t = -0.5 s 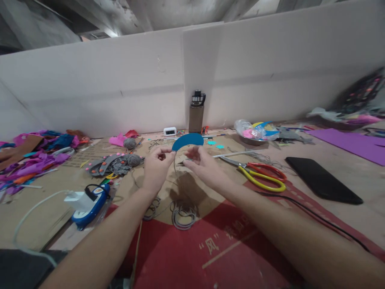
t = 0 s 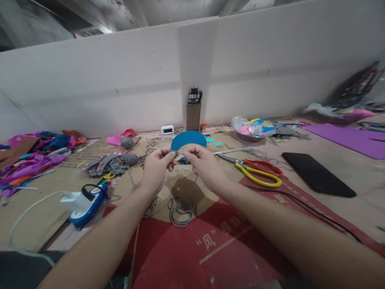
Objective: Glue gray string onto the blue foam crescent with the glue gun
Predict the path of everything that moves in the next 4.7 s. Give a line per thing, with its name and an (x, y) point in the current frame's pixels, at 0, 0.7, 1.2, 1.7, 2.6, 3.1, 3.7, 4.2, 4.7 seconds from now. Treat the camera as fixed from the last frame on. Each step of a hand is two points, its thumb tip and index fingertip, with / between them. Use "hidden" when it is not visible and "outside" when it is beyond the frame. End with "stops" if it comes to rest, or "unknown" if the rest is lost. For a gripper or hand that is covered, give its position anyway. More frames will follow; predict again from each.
blue foam crescent: (189, 137) (193, 137) (199, 142) (194, 144) (169, 135) (160, 134) (156, 131) (157, 133) (158, 134)
blue hot glue gun: (187, 161) (187, 161) (187, 161) (187, 161) (187, 161) (187, 161) (197, 151) (201, 136) (197, 137)
left hand: (177, 152)/(176, 153) (178, 153)/(177, 154) (184, 155)/(182, 161) (187, 161)/(182, 162) (182, 154)/(181, 155) (172, 149)/(171, 151) stops
right hand: (183, 151)/(185, 155) (185, 151)/(184, 154) (187, 154)/(188, 156) (184, 158)/(188, 161) (187, 155)/(189, 157) (188, 162)/(189, 170) (202, 161)/(202, 156) (200, 152)/(202, 144) (197, 151)/(195, 146)

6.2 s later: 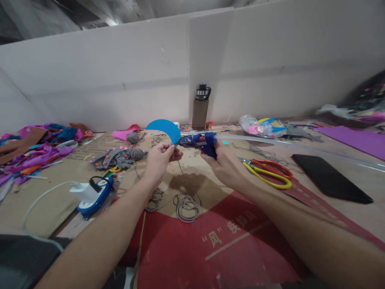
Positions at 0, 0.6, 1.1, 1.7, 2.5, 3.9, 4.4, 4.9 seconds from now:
blue foam crescent: (164, 125) (162, 125) (165, 127) (162, 125) (177, 129) (183, 136) (198, 137) (202, 137)
left hand: (178, 144)/(177, 148) (176, 143)/(175, 147) (178, 145)/(178, 149) (175, 143)/(175, 146) (184, 148)/(183, 147) (193, 153)/(189, 156) (195, 153)/(192, 153) (191, 153)/(189, 154)
right hand: (203, 153)/(202, 146) (204, 153)/(203, 146) (202, 154)/(202, 147) (203, 153)/(201, 144) (184, 157)/(185, 149) (193, 150)/(195, 152) stops

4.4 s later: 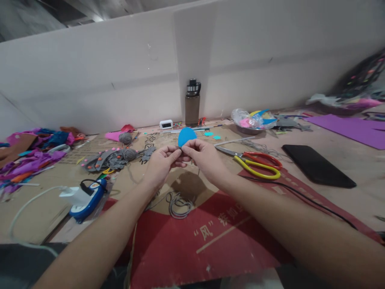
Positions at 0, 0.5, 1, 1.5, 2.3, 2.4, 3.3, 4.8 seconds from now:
blue foam crescent: (186, 135) (190, 135) (190, 135) (167, 123) (174, 127) stops
blue hot glue gun: hidden hidden hidden (188, 155) (194, 145) (200, 136) hidden (189, 138)
left hand: (184, 150)/(181, 151) (180, 151)/(178, 152) (177, 147)/(175, 149) (155, 139)/(155, 140) (161, 140)/(161, 142) stops
right hand: (183, 147)/(184, 150) (184, 150)/(185, 152) (183, 151)/(182, 153) (190, 151)/(191, 155) (198, 155)/(200, 153) (202, 149)/(203, 146) unknown

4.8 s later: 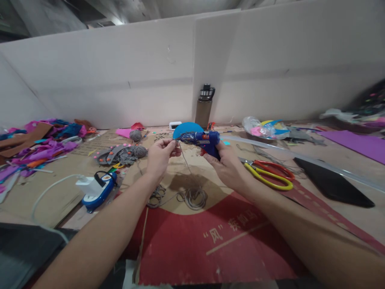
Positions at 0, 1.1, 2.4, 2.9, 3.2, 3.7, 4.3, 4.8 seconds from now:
blue foam crescent: (188, 128) (185, 125) (203, 133) (206, 134) (212, 138) (185, 133) (183, 129) (184, 132)
blue hot glue gun: (205, 140) (207, 140) (200, 157) stops
left hand: (178, 140)/(177, 143) (175, 139)/(174, 141) (190, 146)/(186, 148) (192, 148)/(191, 148) (195, 149)/(194, 155) (195, 151)/(194, 153) (194, 149)/(192, 150) (196, 153)/(196, 151)
right hand: (204, 153)/(201, 145) (205, 152)/(205, 150) (197, 144)/(195, 149) (198, 146)/(197, 148) (198, 148)/(198, 153) (196, 150)/(199, 153) (200, 148)/(201, 148) (201, 147)/(199, 150)

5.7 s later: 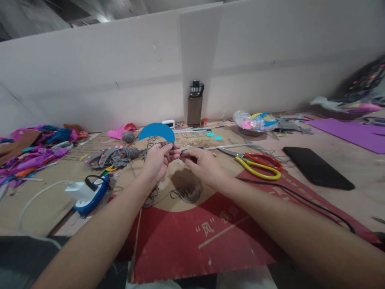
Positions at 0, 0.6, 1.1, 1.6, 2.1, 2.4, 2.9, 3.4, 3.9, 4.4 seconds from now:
blue foam crescent: (158, 130) (154, 122) (152, 123) (153, 127) (152, 128) (154, 127) (155, 127) (153, 126) (150, 125) (150, 125)
blue hot glue gun: (192, 154) (194, 153) (198, 134) (199, 134) (191, 137) (190, 138) stops
left hand: (173, 144)/(172, 144) (169, 140)/(167, 141) (167, 141)/(165, 142) (166, 143)/(166, 145) (166, 144)/(165, 146) (168, 144)/(166, 147) (169, 145)/(167, 146) (168, 143)/(166, 145) (167, 143)/(164, 144) (165, 141)/(163, 142)
right hand: (184, 158)/(179, 162) (199, 163)/(202, 163) (202, 145)/(203, 145) (197, 146)/(201, 139) (191, 150)/(192, 148) (191, 152)/(190, 148) (190, 153)/(190, 144) (191, 153)/(190, 145) (191, 152)/(191, 146) (191, 151)/(192, 151)

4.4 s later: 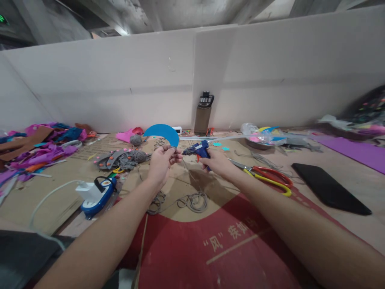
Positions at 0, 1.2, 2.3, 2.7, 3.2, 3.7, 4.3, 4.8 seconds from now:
blue foam crescent: (163, 131) (172, 132) (179, 141) (194, 140) (199, 139) (203, 139) (204, 139) (192, 135)
left hand: (176, 148)/(174, 149) (185, 152)/(181, 152) (190, 154)/(184, 156) (192, 154)/(190, 153) (189, 154)/(188, 153) (193, 155)/(191, 155) (192, 154)/(189, 154) (182, 149)/(179, 149)
right hand: (200, 160)/(201, 160) (190, 150)/(191, 154) (190, 152)/(191, 155) (192, 152)/(190, 156) (192, 151)/(193, 151) (195, 150)/(195, 155) (195, 151)/(195, 154) (191, 159)/(192, 161)

